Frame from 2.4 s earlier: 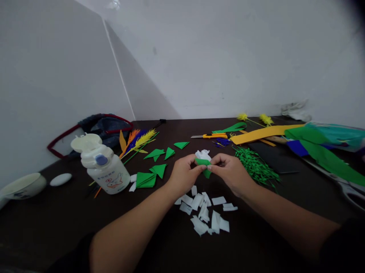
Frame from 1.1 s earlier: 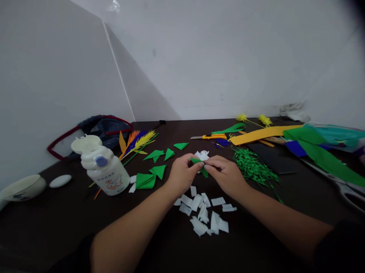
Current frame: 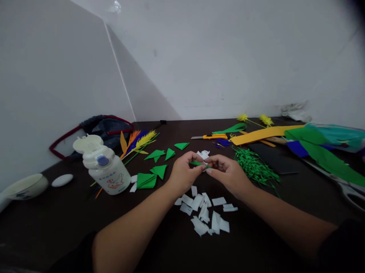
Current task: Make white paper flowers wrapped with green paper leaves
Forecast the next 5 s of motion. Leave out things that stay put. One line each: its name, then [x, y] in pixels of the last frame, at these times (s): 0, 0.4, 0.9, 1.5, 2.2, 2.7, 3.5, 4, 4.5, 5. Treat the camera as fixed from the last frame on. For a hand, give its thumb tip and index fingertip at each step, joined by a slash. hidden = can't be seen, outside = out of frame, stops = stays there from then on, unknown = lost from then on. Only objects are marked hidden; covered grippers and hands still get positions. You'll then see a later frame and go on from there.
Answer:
green paper leaf: [201, 165] [201, 170] [204, 169] [203, 171] [202, 173] [205, 171] [203, 169] [206, 168] [206, 168] [210, 169]
left hand: [205, 166]/[203, 162] [203, 164]/[205, 161] [199, 169]/[202, 174] [202, 175]/[202, 176] [201, 175]/[200, 175] [203, 174]/[203, 175] [200, 172]/[199, 172] [206, 171]/[202, 172] [205, 172]/[202, 173] [207, 173]/[206, 175]
right hand: [207, 170]/[205, 164] [211, 169]/[205, 168] [207, 171]/[205, 170] [208, 172]/[205, 173] [208, 173]/[204, 172] [209, 173]/[204, 171] [206, 170]/[206, 168] [210, 164]/[211, 173] [210, 167]/[206, 163] [216, 156]/[220, 172]

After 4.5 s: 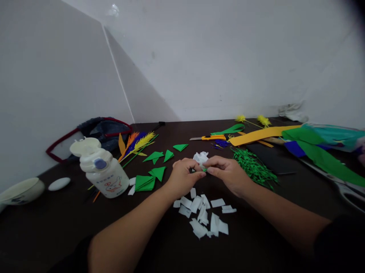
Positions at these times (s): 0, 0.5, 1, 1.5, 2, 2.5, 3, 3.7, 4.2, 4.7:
green paper leaf: [205, 170] [208, 171] [208, 171] [213, 174] [208, 169] [212, 172] [217, 167] [214, 171] [209, 171] [210, 174]
left hand: [204, 174]/[201, 175] [205, 175]/[205, 176] [205, 175]/[205, 179] [208, 182]/[207, 180] [207, 172]/[205, 178] [207, 177]/[206, 181] [210, 181]/[202, 175] [215, 179]/[212, 174] [209, 174]/[206, 178] [210, 179]/[208, 182]
right hand: [208, 169]/[205, 165] [214, 158]/[219, 173] [211, 165]/[213, 170] [212, 160]/[226, 172] [210, 168]/[206, 166] [214, 161]/[226, 172] [217, 156]/[226, 169] [212, 158]/[218, 173] [211, 169]/[210, 171] [210, 167]/[220, 177]

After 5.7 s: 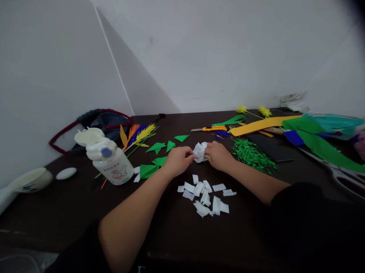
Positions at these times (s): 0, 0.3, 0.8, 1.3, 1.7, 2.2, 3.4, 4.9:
small white paper piece: hidden hidden hidden hidden hidden [206, 148] [199, 151] [195, 150]
left hand: [195, 156]/[194, 159] [192, 154]/[191, 158] [190, 154]/[189, 158] [189, 152]/[189, 158] [187, 152]/[187, 157] [190, 154]/[190, 158] [201, 152]/[200, 157] [193, 154]/[194, 155]
right hand: [206, 156]/[207, 157] [205, 147]/[211, 143] [206, 156]/[208, 158] [209, 139]/[202, 149] [196, 159]/[198, 160] [204, 157]/[208, 159] [202, 152]/[198, 151] [198, 152]/[195, 153]

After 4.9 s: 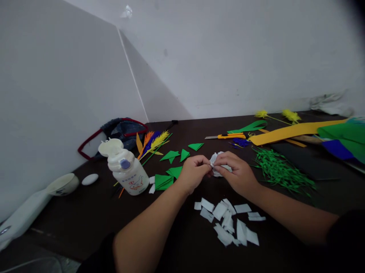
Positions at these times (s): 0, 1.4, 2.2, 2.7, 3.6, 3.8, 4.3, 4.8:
left hand: [211, 168]/[213, 169] [208, 168]/[206, 168] [222, 165]/[223, 169] [176, 171]/[178, 167] [181, 159]/[182, 160] [177, 160]/[178, 161] [181, 162]/[180, 160] [185, 162]/[180, 159]
right hand: [217, 166]/[214, 167] [218, 172]/[216, 165] [225, 164]/[219, 164] [218, 172]/[221, 179] [212, 180]/[213, 185] [212, 181]/[207, 182] [214, 181]/[209, 184] [214, 182]/[209, 185]

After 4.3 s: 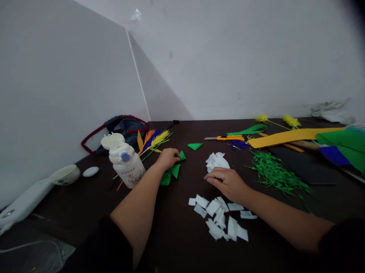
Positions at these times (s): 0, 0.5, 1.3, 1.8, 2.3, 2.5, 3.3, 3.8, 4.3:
green paper leaf: [182, 155] [183, 155] [180, 156] [188, 151] [207, 166] [211, 168] [214, 168] [217, 171] [214, 171]
left hand: [179, 160]/[179, 158] [183, 160]/[179, 158] [174, 154]/[174, 155] [186, 153]/[181, 153] [204, 168]/[202, 167] [209, 165]/[205, 162] [214, 166]/[209, 162] [213, 168]/[209, 165] [213, 169]/[211, 162]
right hand: [209, 179]/[204, 181] [209, 180]/[204, 182] [208, 177]/[200, 169] [205, 156]/[201, 152] [209, 160]/[209, 161] [211, 162]/[213, 161] [215, 165]/[216, 166] [218, 166]/[216, 165] [218, 167]/[214, 168]

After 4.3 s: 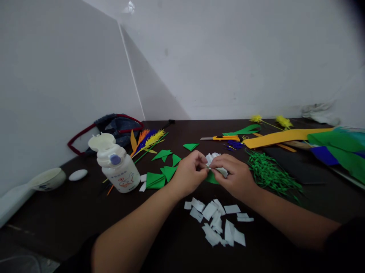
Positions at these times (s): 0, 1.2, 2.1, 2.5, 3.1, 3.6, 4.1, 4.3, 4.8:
green paper leaf: [212, 177] [212, 172] [208, 171] [208, 170] [207, 170] [209, 175] [205, 164] [207, 163] [216, 169]
left hand: [209, 171]/[207, 164] [210, 167]/[209, 172] [206, 174]/[211, 175] [211, 171]/[210, 174] [214, 175]/[211, 174] [221, 185]/[216, 183] [209, 165]/[209, 171] stops
right hand: [215, 169]/[210, 170] [213, 164]/[207, 165] [216, 172]/[213, 172] [212, 171]/[210, 166] [215, 173]/[216, 174] [211, 184]/[215, 178] [210, 169]/[207, 165] [216, 166]/[212, 165] [215, 169]/[212, 170]

